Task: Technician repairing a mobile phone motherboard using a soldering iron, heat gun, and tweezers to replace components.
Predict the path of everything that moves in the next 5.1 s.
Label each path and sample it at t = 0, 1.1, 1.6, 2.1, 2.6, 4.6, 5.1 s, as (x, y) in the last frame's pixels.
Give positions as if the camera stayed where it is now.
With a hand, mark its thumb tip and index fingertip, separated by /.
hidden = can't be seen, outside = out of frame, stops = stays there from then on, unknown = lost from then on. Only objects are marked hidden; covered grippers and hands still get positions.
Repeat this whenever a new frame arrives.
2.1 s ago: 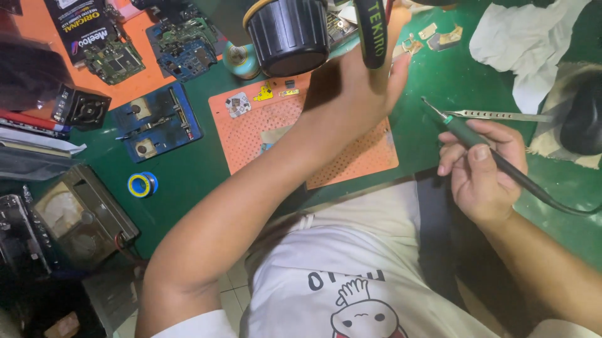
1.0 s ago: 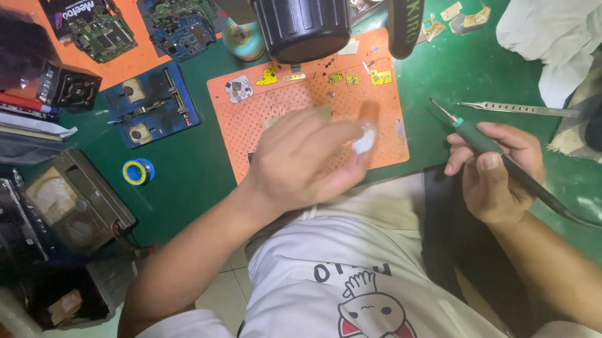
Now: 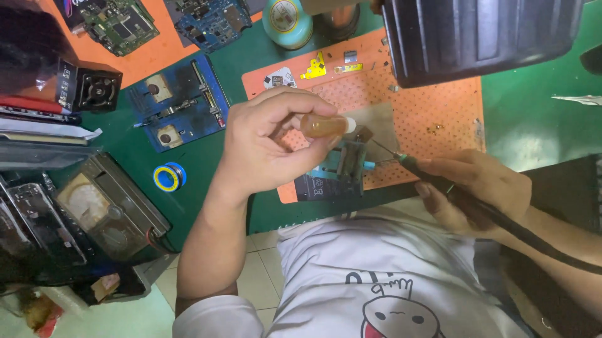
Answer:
soldering iron with green grip: (442, 184) (437, 181) (437, 180) (435, 178) (428, 176) hidden (470, 205)
small amber flux bottle with white cap: (326, 126) (351, 123) (351, 122) (351, 122) (331, 106) outside hidden
metal tweezers: (583, 100) (583, 100) (583, 100) (583, 100) (583, 100) (453, 205) (230, 148)
left hand: (332, 133)/(328, 113) (355, 131)/(350, 119) (356, 132)/(351, 117) (356, 130)/(353, 113) (330, 123)/(323, 105) (435, 240)/(456, 233) (265, 162)/(265, 139)
right hand: (424, 186)/(427, 164) (415, 184)/(420, 161) (412, 184)/(416, 158) (411, 183)/(415, 157) (414, 179)/(411, 171) unknown

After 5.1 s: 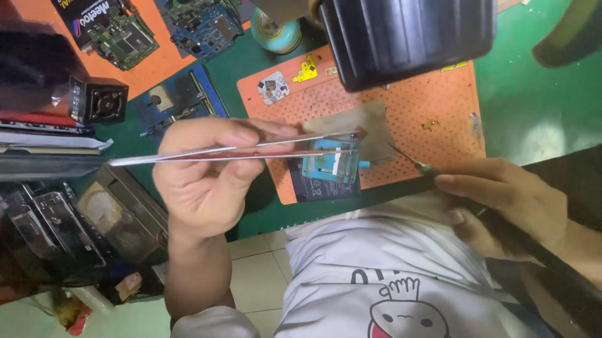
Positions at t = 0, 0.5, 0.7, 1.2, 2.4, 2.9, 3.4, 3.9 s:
soldering iron with green grip: (466, 199) (458, 209) (451, 208) (421, 183) (443, 223) (441, 220) (418, 191) (414, 189)
metal tweezers: (230, 150) (242, 118) (264, 115) (286, 137) (281, 138) (286, 139) (290, 141) (292, 140)
left hand: (249, 161)/(249, 139) (257, 116)/(260, 105) (276, 118)/(280, 107) (318, 139)/(300, 128) (318, 139)/(304, 131) (323, 138)/(306, 129) (320, 139)/(304, 129) (318, 138)/(304, 130)
right hand: (453, 212)/(447, 182) (424, 191)/(422, 155) (422, 208)/(412, 163) (401, 181)/(394, 170) (406, 182)/(388, 165) (394, 178)/(370, 172) (401, 192)/(387, 173) (395, 189)/(385, 168)

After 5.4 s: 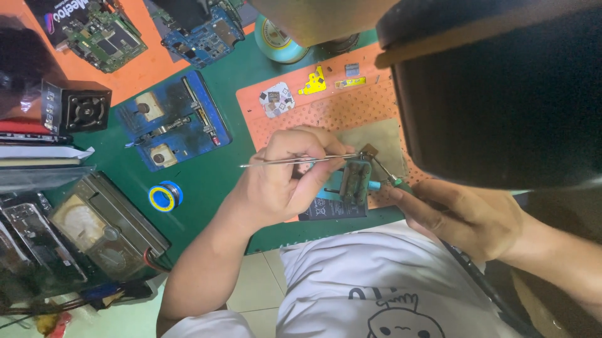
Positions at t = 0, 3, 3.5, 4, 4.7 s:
metal tweezers: (299, 161) (318, 236) outside outside outside
left hand: (327, 160)/(317, 155) (313, 235)/(278, 235) (409, 290)/(354, 295) (332, 237)/(307, 219) (327, 227)/(309, 207)

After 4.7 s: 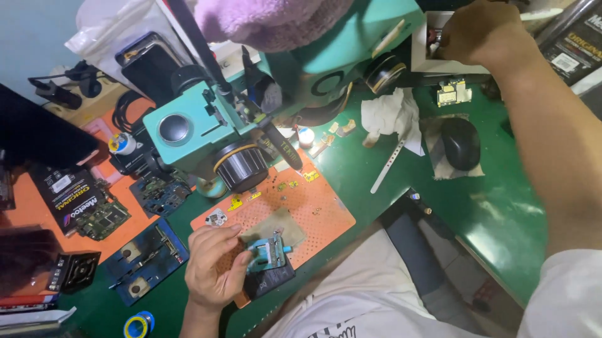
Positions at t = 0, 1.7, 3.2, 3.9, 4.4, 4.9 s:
folding magnifier loupe: hidden hidden (277, 230) (300, 226) hidden hidden
white wiping cloth: (392, 117) (392, 117) (386, 114) (395, 155) (323, 248) (318, 248)
left hand: (247, 255)/(233, 243) (247, 257)/(235, 249) (259, 245)/(289, 202) (283, 210)/(303, 214) (306, 232)/(308, 218) (300, 240)/(305, 210)

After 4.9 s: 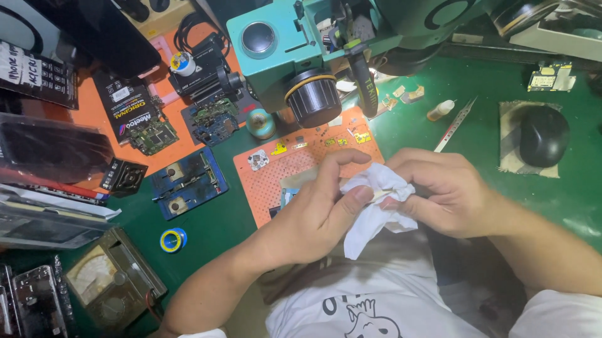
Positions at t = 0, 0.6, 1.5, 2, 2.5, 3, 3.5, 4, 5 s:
folding magnifier loupe: hidden (353, 183) (345, 202) (352, 208) (332, 192) (331, 191) (330, 190) (331, 190) (332, 195)
white wiping cloth: (378, 205) (456, 137) (451, 96) hidden hidden hidden hidden hidden hidden
small teal clamp holding a circuit board: (290, 196) hidden hidden hidden (301, 191) (297, 191) (299, 190) (300, 188) (304, 191)
left hand: (363, 192)/(367, 165) (368, 202)/(332, 135) (338, 225)/(353, 160) (334, 217)/(346, 178) (316, 194)/(315, 178) (311, 218)/(301, 184) (309, 212)/(302, 184) (311, 209)/(304, 181) (315, 202)/(294, 187)
right hand: (385, 203)/(384, 194) (471, 143)/(470, 132) unknown

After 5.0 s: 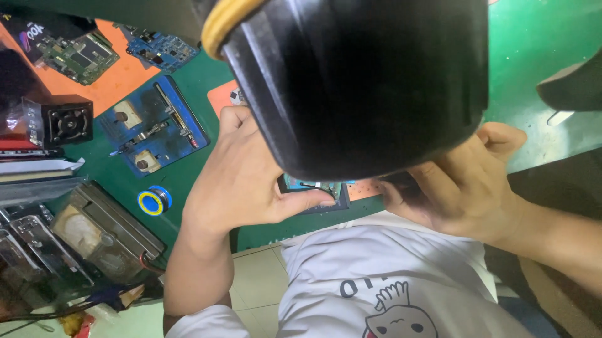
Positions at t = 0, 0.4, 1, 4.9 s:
folding magnifier loupe: (364, 168) (365, 169) (397, 173) hidden
small teal clamp holding a circuit board: (315, 186) (308, 173) (305, 192) hidden
left hand: (334, 198)/(300, 164) (335, 190)/(324, 144) (327, 191)/(310, 151) (309, 169)/(277, 180)
right hand: (380, 175)/(408, 162) (388, 181)/(400, 149) (409, 196)/(420, 167) unknown

